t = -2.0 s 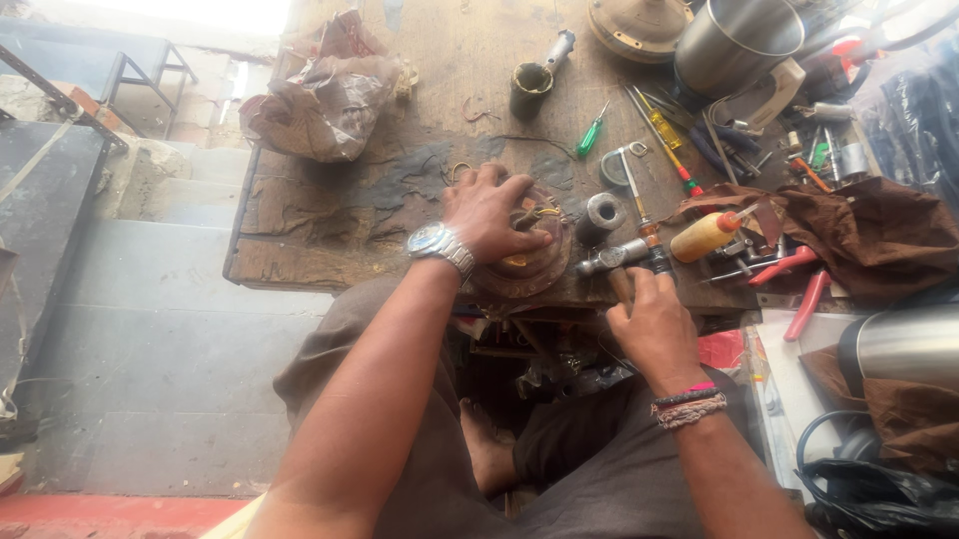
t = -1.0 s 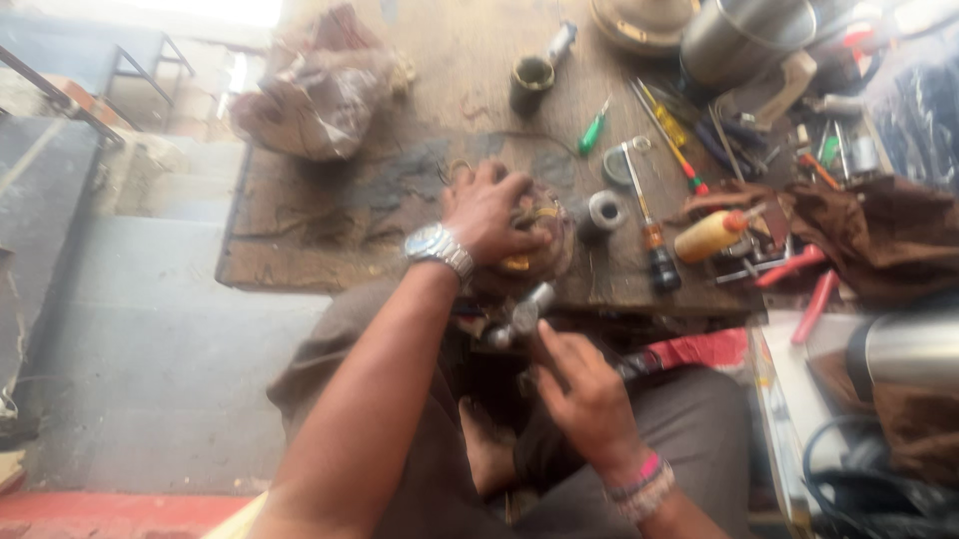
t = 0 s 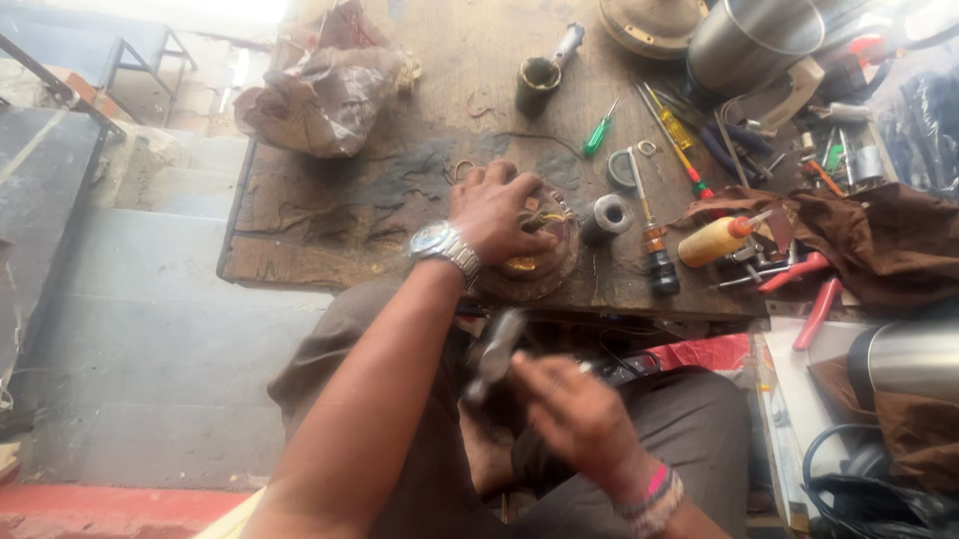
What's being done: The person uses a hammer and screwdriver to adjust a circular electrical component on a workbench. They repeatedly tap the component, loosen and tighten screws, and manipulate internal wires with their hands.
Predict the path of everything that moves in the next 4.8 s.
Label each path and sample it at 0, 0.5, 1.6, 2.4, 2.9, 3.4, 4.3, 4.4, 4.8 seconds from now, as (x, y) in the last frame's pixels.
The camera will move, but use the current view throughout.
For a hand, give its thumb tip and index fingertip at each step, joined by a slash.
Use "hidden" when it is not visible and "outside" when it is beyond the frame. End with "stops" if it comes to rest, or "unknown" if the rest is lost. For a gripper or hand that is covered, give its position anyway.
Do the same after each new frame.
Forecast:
ball-peen hammer with wooden handle: (509, 371) (541, 352) (639, 305) stops
large black and orange screwdriver: (653, 235) (653, 235) (655, 238) (717, 178) (673, 192) (672, 191) (650, 188) stops
right hand: (537, 395)/(526, 345) (555, 381)/(547, 331) (662, 286)/(680, 263) (728, 155)/(832, 96) (662, 185)/(746, 143) (656, 175)/(749, 148) (661, 162)/(669, 157) (659, 164)/(664, 171) (658, 170)/(659, 194)

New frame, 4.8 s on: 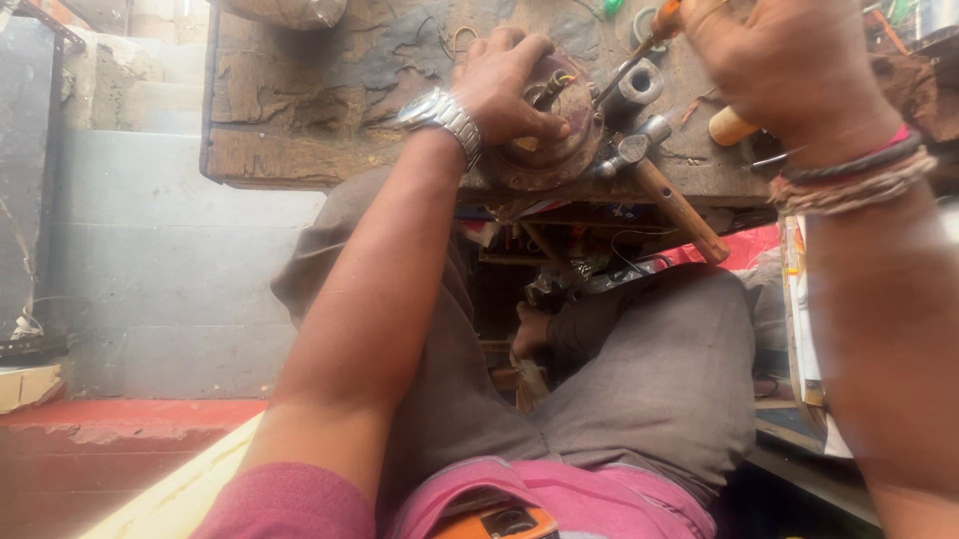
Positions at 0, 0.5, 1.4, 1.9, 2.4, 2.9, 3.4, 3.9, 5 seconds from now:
large black and orange screwdriver: (670, 18) (668, 11) (673, 3) (682, 21) (680, 28) (665, 28) (674, 26) (678, 3) (691, 14)
left hand: (562, 136)/(549, 51) (560, 137)/(551, 50) (557, 140)/(544, 50) (555, 141)/(543, 52) (557, 142)/(542, 54) (557, 140)/(539, 50) (573, 117)/(542, 41) (570, 115)/(539, 47) (572, 125)/(541, 52)
right hand: outside/(688, 38) outside outside (708, 16)/outside (712, 36)/outside (667, 18)/outside (690, 13)/outside outside outside

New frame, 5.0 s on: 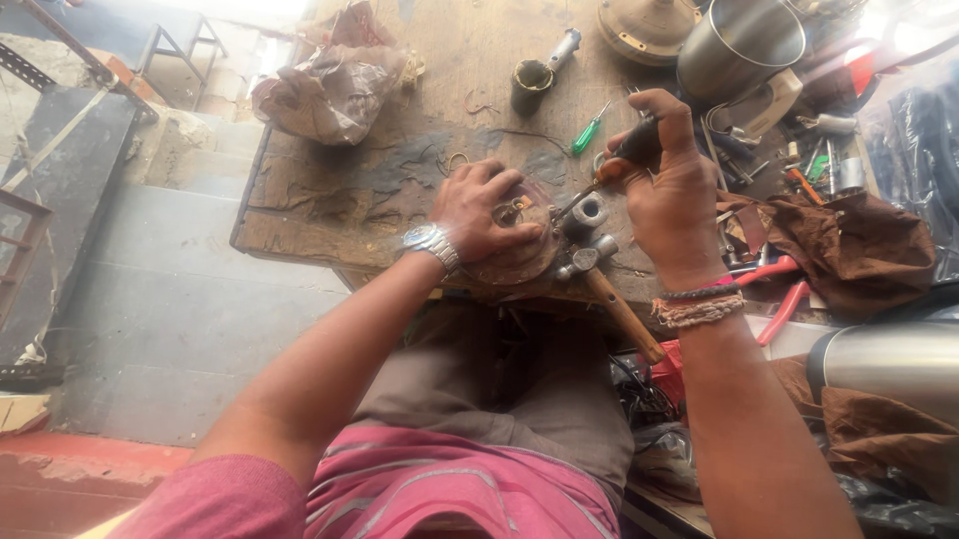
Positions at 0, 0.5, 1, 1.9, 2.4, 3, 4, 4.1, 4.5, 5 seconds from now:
large black and orange screwdriver: (611, 171) (609, 168) (609, 168) (602, 169) (615, 178) (588, 189) (660, 270) (656, 266) stops
left hand: (536, 232)/(517, 174) (537, 229)/(516, 172) (537, 229)/(515, 173) (539, 229)/(516, 172) (541, 229)/(519, 171) (540, 235)/(526, 180) (449, 211)/(416, 159) (453, 232)/(419, 174) stops
right hand: (618, 157)/(633, 106) (616, 152)/(629, 102) (611, 154)/(626, 99) (607, 156)/(622, 98) (620, 178)/(635, 143) (586, 181)/(592, 133) (632, 316)/(642, 301) (629, 311)/(636, 295) (626, 305)/(635, 289) (644, 325)/(653, 310)

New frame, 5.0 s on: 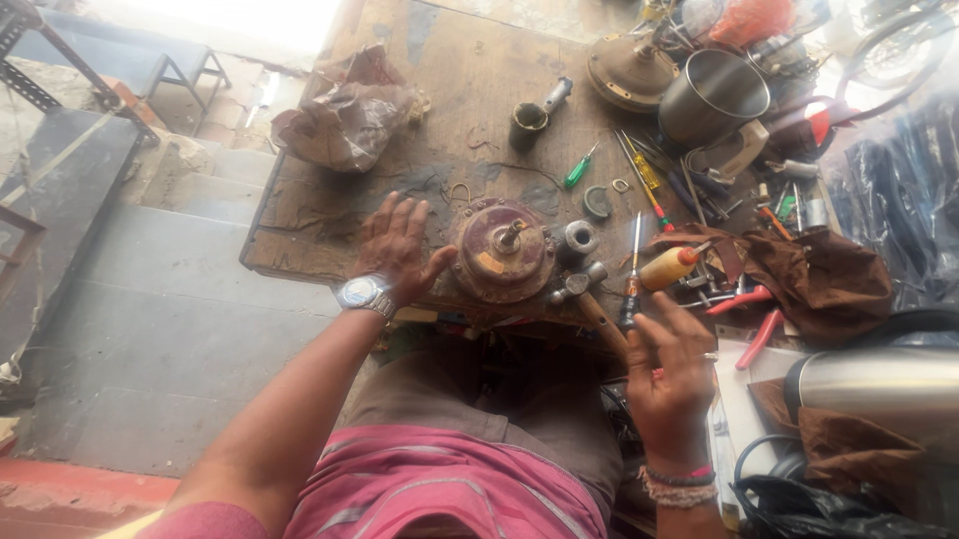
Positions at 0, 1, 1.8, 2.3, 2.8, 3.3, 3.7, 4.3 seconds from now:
left hand: (453, 250)/(420, 200) (450, 245)/(415, 202) (437, 232)/(413, 199) (436, 230)/(415, 197) (419, 225)/(397, 193) (417, 227)/(395, 195) (411, 229)/(394, 204) (406, 191)/(410, 178)
right hand: (631, 332)/(639, 318) (558, 399)/(563, 383) (501, 409)/(507, 393) (501, 389)/(493, 386) (481, 377)/(493, 367) (480, 369)/(472, 378) (479, 380)/(475, 384) (493, 378)/(492, 372)

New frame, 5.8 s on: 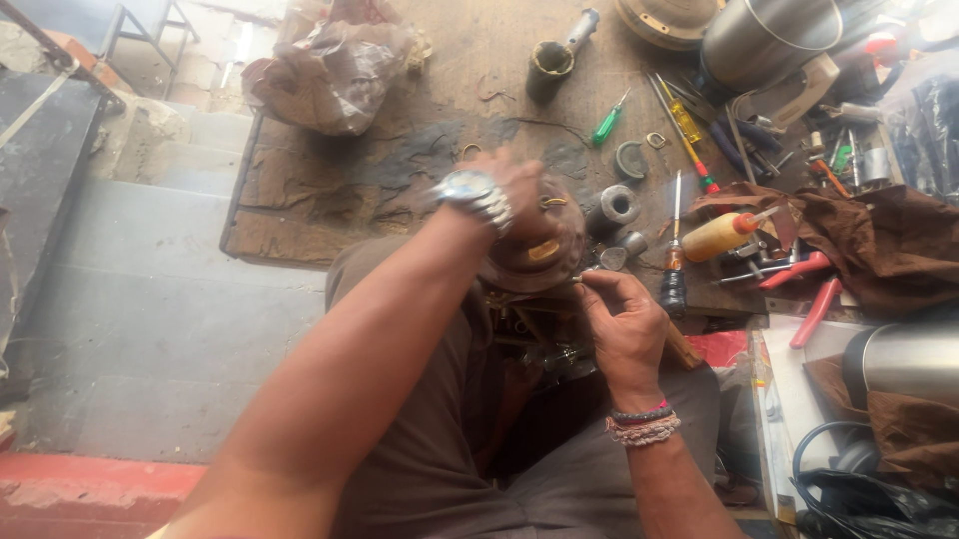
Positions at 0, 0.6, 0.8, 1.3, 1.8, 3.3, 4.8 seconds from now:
large black and orange screwdriver: (674, 252) (674, 252) (674, 252) (674, 252) (674, 252) (764, 224) (658, 204)
small metal screw: (575, 279) (580, 246) (574, 247) (576, 245) (578, 243) hidden hidden
left hand: (557, 235)/(529, 173) (533, 264)/(535, 175) (533, 263)/(536, 176) (534, 264)/(534, 177) (532, 263)/(535, 179) (540, 256)/(533, 184) (548, 239)/(532, 183)
right hand: (578, 285)/(587, 274) (585, 251)/(593, 243) (581, 252)/(585, 244) (582, 257)/(581, 243) (578, 246)/(588, 247) (765, 231)/(832, 210) (655, 203)/(710, 134)

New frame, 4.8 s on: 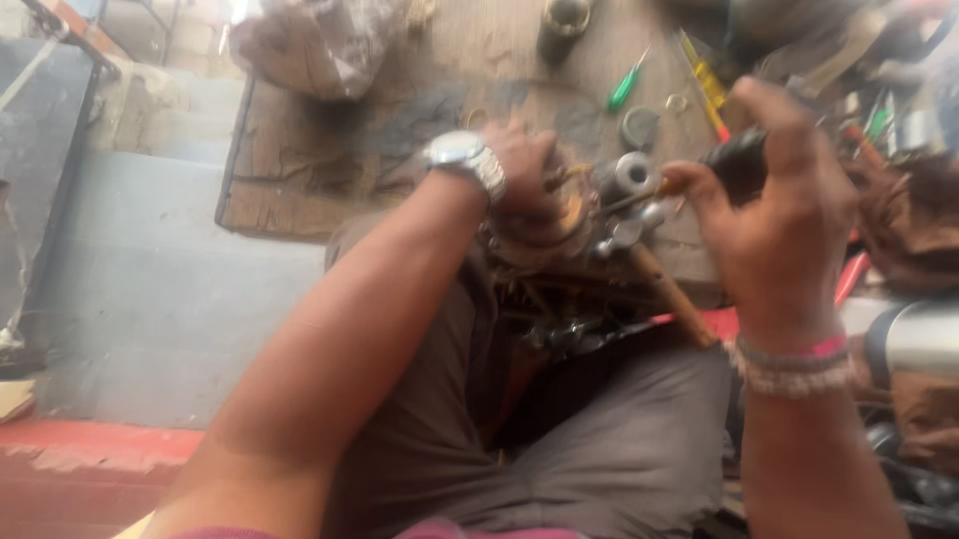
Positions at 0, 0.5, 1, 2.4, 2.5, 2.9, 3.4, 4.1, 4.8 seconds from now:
large black and orange screwdriver: (677, 181) (679, 176) (685, 175) (674, 170) (675, 173) (653, 184) (663, 178) (646, 179) (701, 205)
left hand: (557, 218)/(540, 158) (564, 219)/(550, 153) (565, 221)/(548, 157) (559, 220)/(552, 147) (558, 219)/(551, 151) (556, 216)/(566, 145) (546, 212)/(561, 163) (544, 220)/(562, 165) (566, 208)/(541, 158)
right hand: (674, 180)/(739, 102) (676, 171)/(732, 86) (680, 165)/(756, 78) (678, 161)/(745, 86) (674, 170)/(739, 97) (639, 183)/(673, 115) (664, 178)/(706, 108) (661, 167)/(696, 84) (702, 203)/(779, 134)

